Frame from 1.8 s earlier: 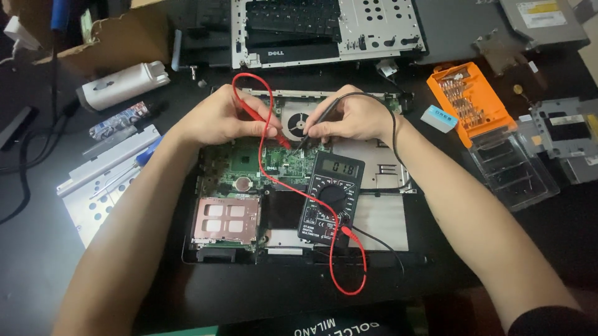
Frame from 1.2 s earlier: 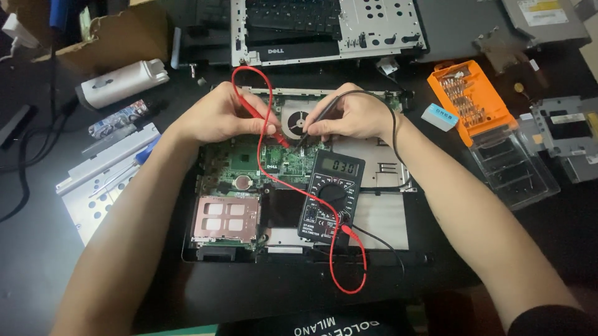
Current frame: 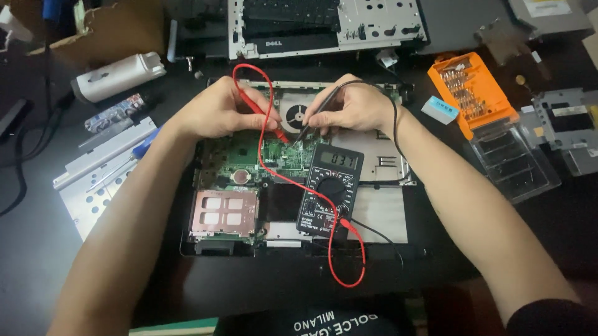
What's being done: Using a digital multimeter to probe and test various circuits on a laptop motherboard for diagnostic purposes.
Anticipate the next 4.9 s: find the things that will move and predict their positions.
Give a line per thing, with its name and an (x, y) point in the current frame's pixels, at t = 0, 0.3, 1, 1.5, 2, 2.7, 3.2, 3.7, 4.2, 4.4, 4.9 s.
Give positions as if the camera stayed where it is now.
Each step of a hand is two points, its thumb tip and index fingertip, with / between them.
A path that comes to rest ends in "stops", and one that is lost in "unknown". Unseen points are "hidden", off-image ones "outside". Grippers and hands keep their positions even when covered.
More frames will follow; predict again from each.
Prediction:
black digital multimeter: (329, 189) (329, 189) (329, 189) (329, 189) (327, 198) (317, 142) (314, 129) (316, 121) (325, 129) (325, 128) (314, 122)
red test probe with lead: (263, 118) (263, 121) (264, 114) (259, 113) (279, 130) (190, 133) (196, 116) (204, 122) (201, 131) (201, 129) (192, 128)
black test probe with lead: (316, 114) (315, 118) (318, 111) (315, 109) (354, 141) (354, 70) (351, 59) (356, 53) (359, 51) (358, 50) (344, 55)
left hand: (276, 129)/(280, 120) (277, 132)/(281, 122) (276, 129)/(281, 120) (277, 130)/(281, 121) (299, 133)/(301, 137) (310, 152)/(288, 134) (315, 136)/(300, 131) (313, 125)/(297, 129) (311, 140)/(307, 133) (307, 142)/(304, 134) (307, 127)/(301, 122)
right hand: (306, 126)/(302, 120) (304, 129)/(301, 121) (304, 129)/(299, 122) (307, 120)/(300, 116) (341, 175)/(349, 144) (330, 92)/(353, 89) (325, 75)/(335, 83) (325, 66)/(333, 73) (332, 67)/(338, 69) (332, 69)/(333, 71) (320, 58)/(304, 56)

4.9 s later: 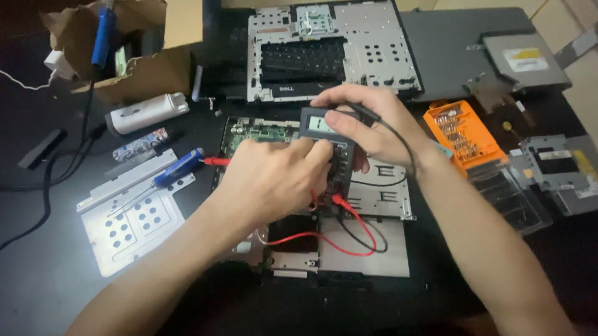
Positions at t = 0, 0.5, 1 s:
black digital multimeter: (326, 160) (340, 185) (341, 207)
red test probe with lead: (221, 161) (238, 157) (242, 175)
black test probe with lead: (353, 105) (352, 122) (372, 110)
left hand: (320, 164)/(314, 159) (320, 182)/(327, 185) (328, 207)/(335, 201)
right hand: (334, 108)/(319, 104) (325, 124)/(314, 139) (355, 109)/(322, 113)

